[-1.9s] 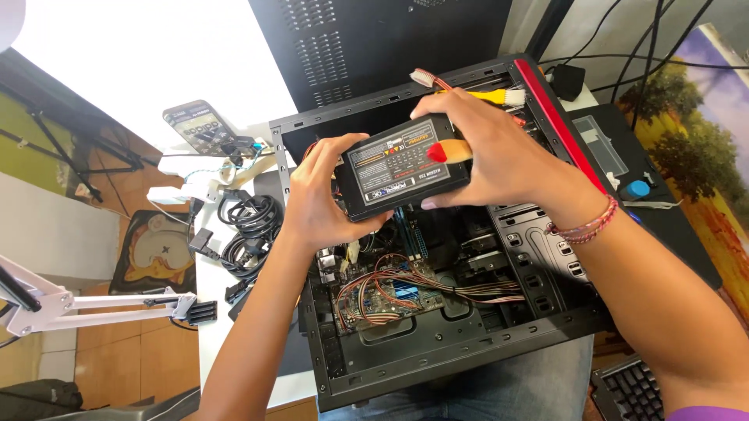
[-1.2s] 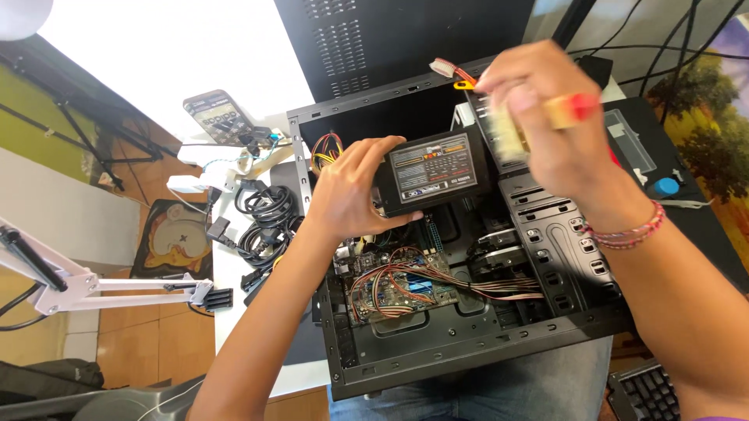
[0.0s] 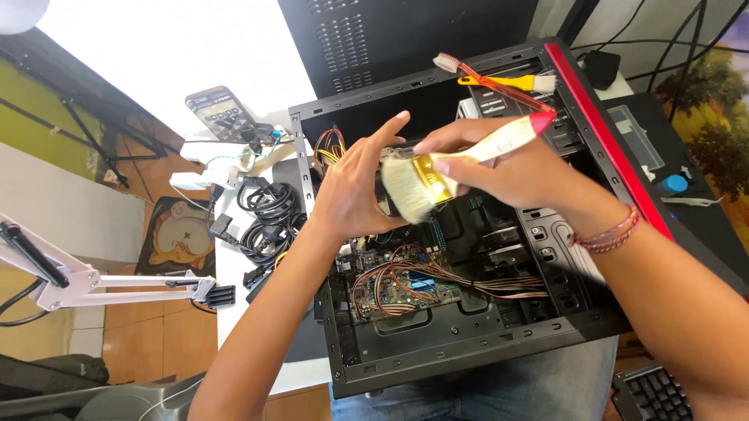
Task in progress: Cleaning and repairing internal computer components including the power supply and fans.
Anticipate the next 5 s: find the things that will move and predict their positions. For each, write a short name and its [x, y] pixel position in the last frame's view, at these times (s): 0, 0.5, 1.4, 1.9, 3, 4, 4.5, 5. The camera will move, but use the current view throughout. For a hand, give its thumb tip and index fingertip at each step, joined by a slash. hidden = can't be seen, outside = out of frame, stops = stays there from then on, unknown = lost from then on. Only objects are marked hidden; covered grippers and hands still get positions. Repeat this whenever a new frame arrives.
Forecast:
wide paintbrush with red-tipped wooden handle: [463, 160] [503, 131] [504, 138] [507, 115] [459, 166] [515, 129] [524, 124] [542, 111]
left hand: [415, 215]/[398, 112] [425, 217]/[400, 115] [419, 214]/[404, 122] [418, 216]/[403, 119] [414, 211]/[379, 110] stops
right hand: [441, 166]/[424, 156] [473, 135]/[460, 127] [480, 146]/[463, 137] [479, 111]/[469, 106] [433, 174]/[413, 159] [486, 143]/[474, 127] [491, 142]/[476, 125] [506, 119]/[497, 105]

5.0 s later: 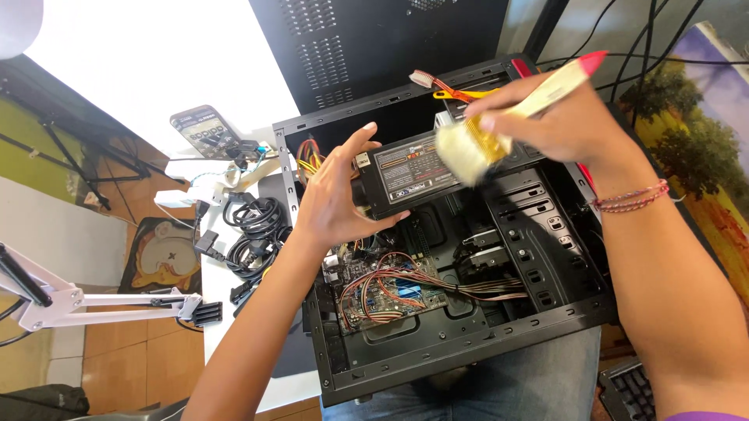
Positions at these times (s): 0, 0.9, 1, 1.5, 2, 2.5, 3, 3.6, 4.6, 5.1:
black power supply unit: [413, 171] [418, 174] [416, 174] [408, 173] [408, 166] [406, 155] [406, 153] [398, 149] [403, 157] [411, 174]
wide paintbrush with red-tipped wooden handle: [517, 117] [490, 106] [469, 124] [449, 142] [501, 112] [525, 114] [575, 85] [475, 141] [479, 128] [465, 122]
left hand: [404, 212]/[367, 123] [406, 212]/[377, 125] [406, 213]/[374, 126] [405, 214]/[372, 126] [403, 206]/[361, 120] [403, 199]/[353, 119] [400, 197]/[346, 121] [398, 195]/[336, 112] [408, 204]/[377, 128] [428, 231]/[419, 121]
right hand: [484, 125]/[476, 112] [459, 97]/[450, 81] [441, 120]/[428, 108] [420, 145]/[409, 130] [469, 117]/[460, 103] [492, 125]/[481, 113] [551, 80]/[526, 72] [442, 194]/[442, 99] [425, 175]/[450, 119] [415, 155]/[452, 123]

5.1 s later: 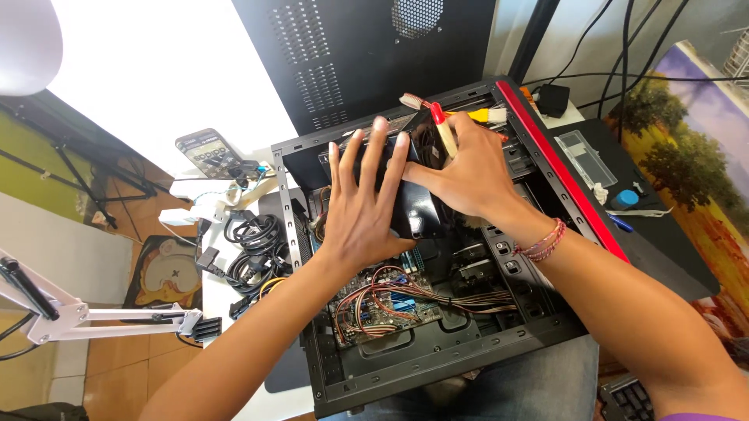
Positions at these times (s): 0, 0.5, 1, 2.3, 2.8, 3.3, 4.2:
black power supply unit: [398, 187] [411, 191] [409, 188] [416, 153] [423, 151] [420, 167] [429, 202]
wide paintbrush with red-tipped wooden handle: [447, 138] [498, 132] [453, 183] [477, 161] [484, 158] [480, 173] [449, 203]
left hand: [417, 242]/[402, 137] [403, 249]/[388, 125] [398, 246]/[390, 126] [347, 206]/[333, 184] [350, 187]/[346, 161] [346, 158]/[343, 153] [365, 201]/[382, 128]
right hand: [401, 169]/[436, 139] [442, 154]/[448, 101] [443, 244]/[416, 115] [443, 229]/[451, 77] [449, 228]/[453, 77] [449, 239]/[443, 93] [454, 253]/[417, 133]

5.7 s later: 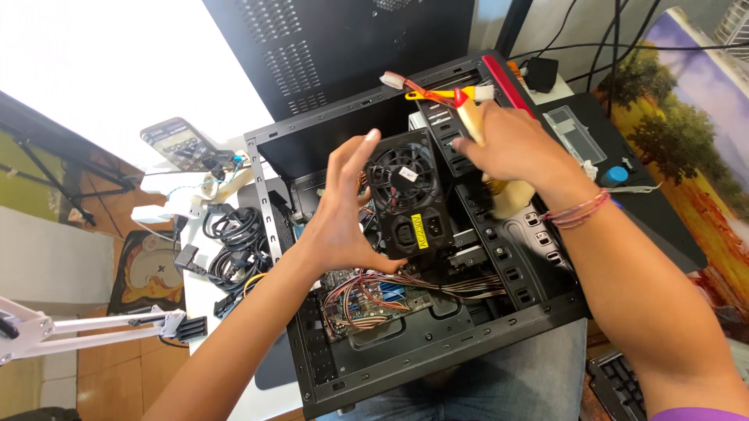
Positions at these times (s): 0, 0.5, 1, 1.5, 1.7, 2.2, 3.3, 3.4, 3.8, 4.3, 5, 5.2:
black power supply unit: [410, 196] [408, 206] [402, 206] [407, 210] [405, 210] [403, 203] [356, 259] [355, 266] [362, 264] [364, 257] [372, 270] [369, 273]
red toothbrush: [434, 97] [434, 97] [430, 95] [418, 74] [420, 71] [401, 163] [365, 239] [367, 248] [379, 242] [377, 222] [398, 221] [419, 226]
left hand: [402, 263]/[375, 134] [393, 269]/[379, 143] [389, 274]/[381, 150] [388, 279]/[395, 166] [385, 277]/[393, 165] [394, 270]/[379, 152] [364, 325]/[320, 216] [364, 328]/[326, 224] [366, 336]/[330, 216] [369, 329]/[302, 201] [371, 327]/[325, 201] [370, 331]/[323, 215]
right hand: [456, 145]/[485, 122] [464, 142]/[497, 125] [451, 92]/[453, 90] [431, 80]/[438, 76] [438, 95]/[442, 76] [442, 267]/[412, 166] [397, 320]/[374, 230] [400, 321]/[373, 236] [410, 316]/[376, 221] [413, 305]/[378, 213] [429, 215]/[416, 202] [450, 220]/[440, 207]

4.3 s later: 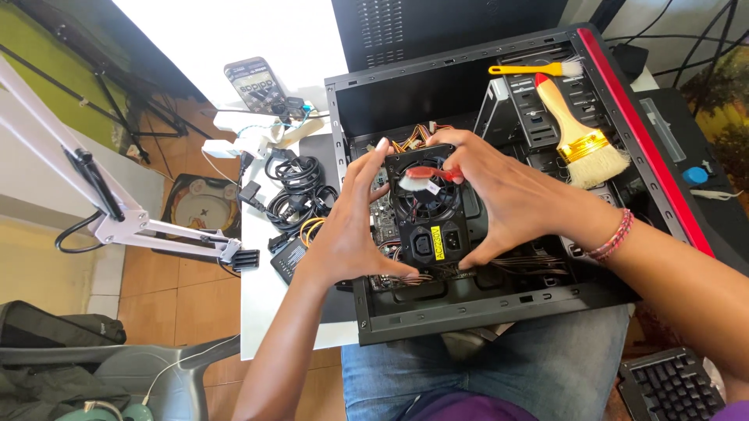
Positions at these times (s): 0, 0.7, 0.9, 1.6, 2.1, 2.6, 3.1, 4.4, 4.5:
black power supply unit: [428, 208] [438, 219] [435, 220] [444, 228] [433, 217] [429, 205] [445, 221] stops
red toothbrush: [449, 174] [472, 171] [490, 179] [506, 199] [491, 201] [490, 194] [497, 201] [503, 198] [508, 200]
left hand: [422, 277]/[384, 142] [423, 276]/[409, 143] [421, 279]/[408, 154] [440, 293]/[414, 166] [427, 282]/[397, 160] [425, 272]/[388, 150] [441, 288]/[412, 161] [436, 280]/[409, 153] [435, 284]/[412, 154]
right hand: [466, 263]/[448, 169] [501, 175]/[487, 163] [519, 185]/[509, 172] [526, 198]/[531, 182] [509, 201]/[515, 180] [511, 190]/[516, 171] [515, 200]/[523, 187] [522, 199]/[530, 183] [531, 198]/[538, 183]

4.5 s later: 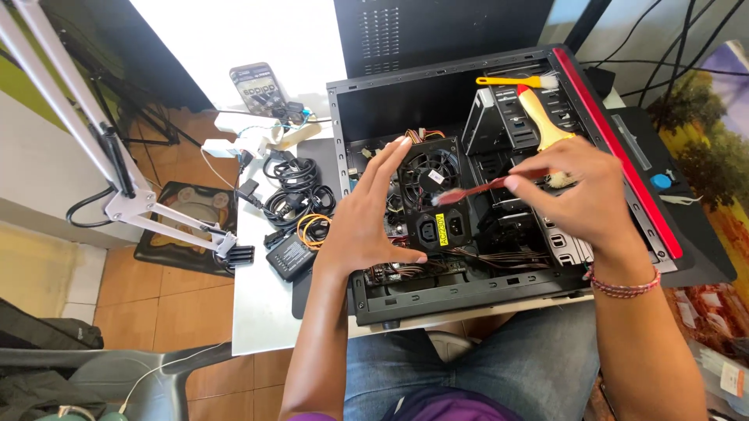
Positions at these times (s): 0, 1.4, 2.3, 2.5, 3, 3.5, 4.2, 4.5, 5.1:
red toothbrush: [491, 186] [496, 188] [481, 196] [487, 193] [493, 188] [485, 195] [478, 205] [492, 191] [490, 195]
right hand: [512, 183]/[518, 169] [512, 187]/[523, 172] [495, 196]/[503, 182] [502, 190]/[515, 177] [508, 188]/[516, 173] [497, 198]/[508, 182] [492, 205]/[500, 189] [502, 196]/[512, 181] [506, 195]/[517, 180]

